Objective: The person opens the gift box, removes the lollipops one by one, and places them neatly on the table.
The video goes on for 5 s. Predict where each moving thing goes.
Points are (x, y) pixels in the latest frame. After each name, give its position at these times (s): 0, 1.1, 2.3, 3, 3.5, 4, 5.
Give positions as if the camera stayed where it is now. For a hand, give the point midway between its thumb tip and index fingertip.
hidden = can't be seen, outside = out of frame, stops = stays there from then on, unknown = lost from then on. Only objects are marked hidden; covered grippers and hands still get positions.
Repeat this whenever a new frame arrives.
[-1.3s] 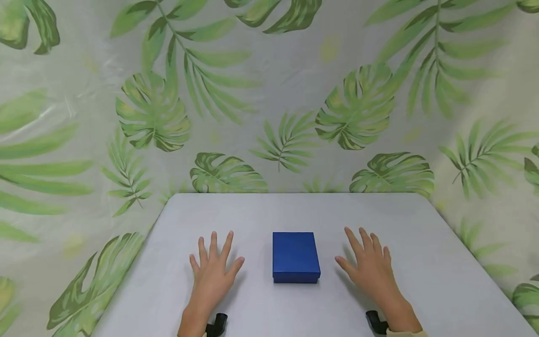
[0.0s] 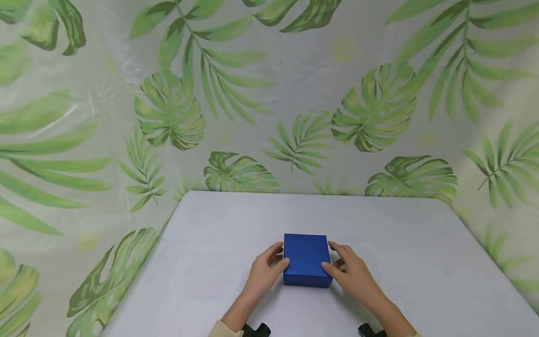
blue gift box lid: (307, 256) (306, 256) (308, 255) (307, 247) (300, 242) (284, 237) (250, 230)
left hand: (289, 249) (289, 251) (290, 251) (289, 243) (281, 238) (267, 232) (236, 230)
right hand: (326, 250) (326, 251) (331, 251) (330, 243) (323, 238) (310, 231) (274, 230)

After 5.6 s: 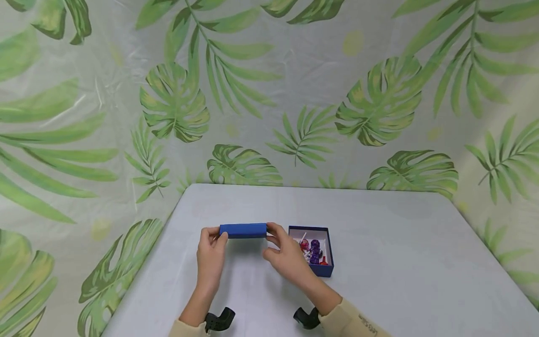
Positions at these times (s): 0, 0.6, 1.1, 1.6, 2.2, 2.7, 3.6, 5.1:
blue gift box lid: (243, 230) (240, 239) (239, 244) stops
left hand: (228, 229) (221, 241) (221, 245) (222, 243) (218, 233) (250, 232) (289, 241) (295, 246)
right hand: (268, 235) (262, 247) (259, 254) (258, 257) (256, 253) (274, 244) (314, 235) (325, 256)

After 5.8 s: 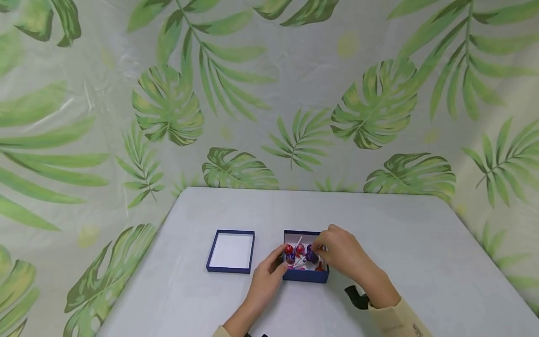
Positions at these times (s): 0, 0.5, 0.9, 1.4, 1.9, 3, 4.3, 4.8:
purple lollipop: (312, 256) (319, 241) (334, 231) (338, 231) (337, 236) (339, 245) stops
right hand: (317, 252) (330, 237) (345, 228) (350, 227) (348, 231) (352, 243) (352, 231) (346, 230)

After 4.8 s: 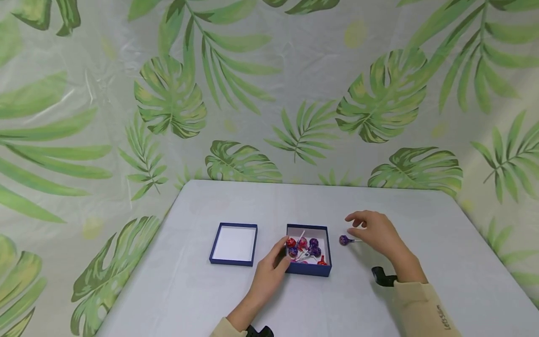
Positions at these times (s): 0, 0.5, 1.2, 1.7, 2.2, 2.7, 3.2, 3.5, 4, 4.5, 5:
purple lollipop: (293, 252) (293, 252) (293, 252) (293, 252) (293, 252) (293, 252) (293, 251) (292, 251) (290, 251) (293, 244) (301, 243)
right hand: (349, 225) (339, 222) (322, 229) (313, 236) (305, 239) (303, 241) (304, 241) (304, 241) (304, 243) (307, 240) (313, 237)

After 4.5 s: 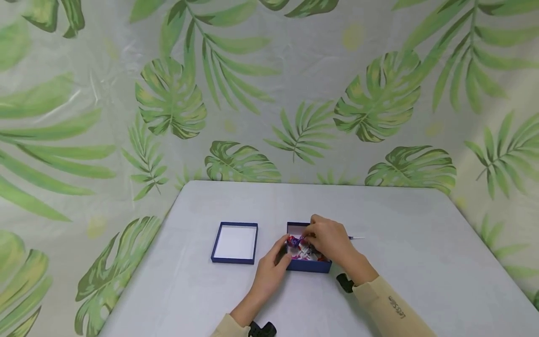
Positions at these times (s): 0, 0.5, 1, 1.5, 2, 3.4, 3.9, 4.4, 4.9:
purple lollipop: (294, 242) (302, 240) (306, 233) (317, 228) (331, 228) (343, 246) stops
right hand: (307, 237) (313, 234) (320, 231) (331, 227) (345, 228) (357, 243) (358, 249) stops

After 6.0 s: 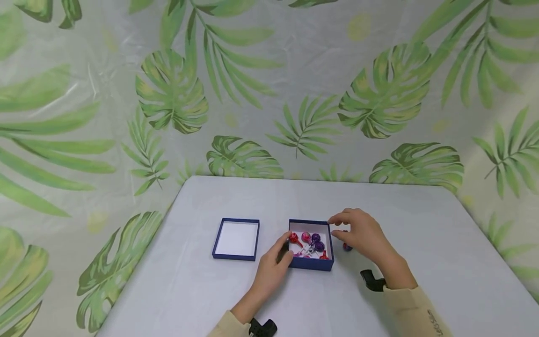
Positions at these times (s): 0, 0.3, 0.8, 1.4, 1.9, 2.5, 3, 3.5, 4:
right hand: (333, 228) (319, 236) (310, 245) (310, 251) (311, 251) (313, 251) (312, 240) (318, 234) (323, 230)

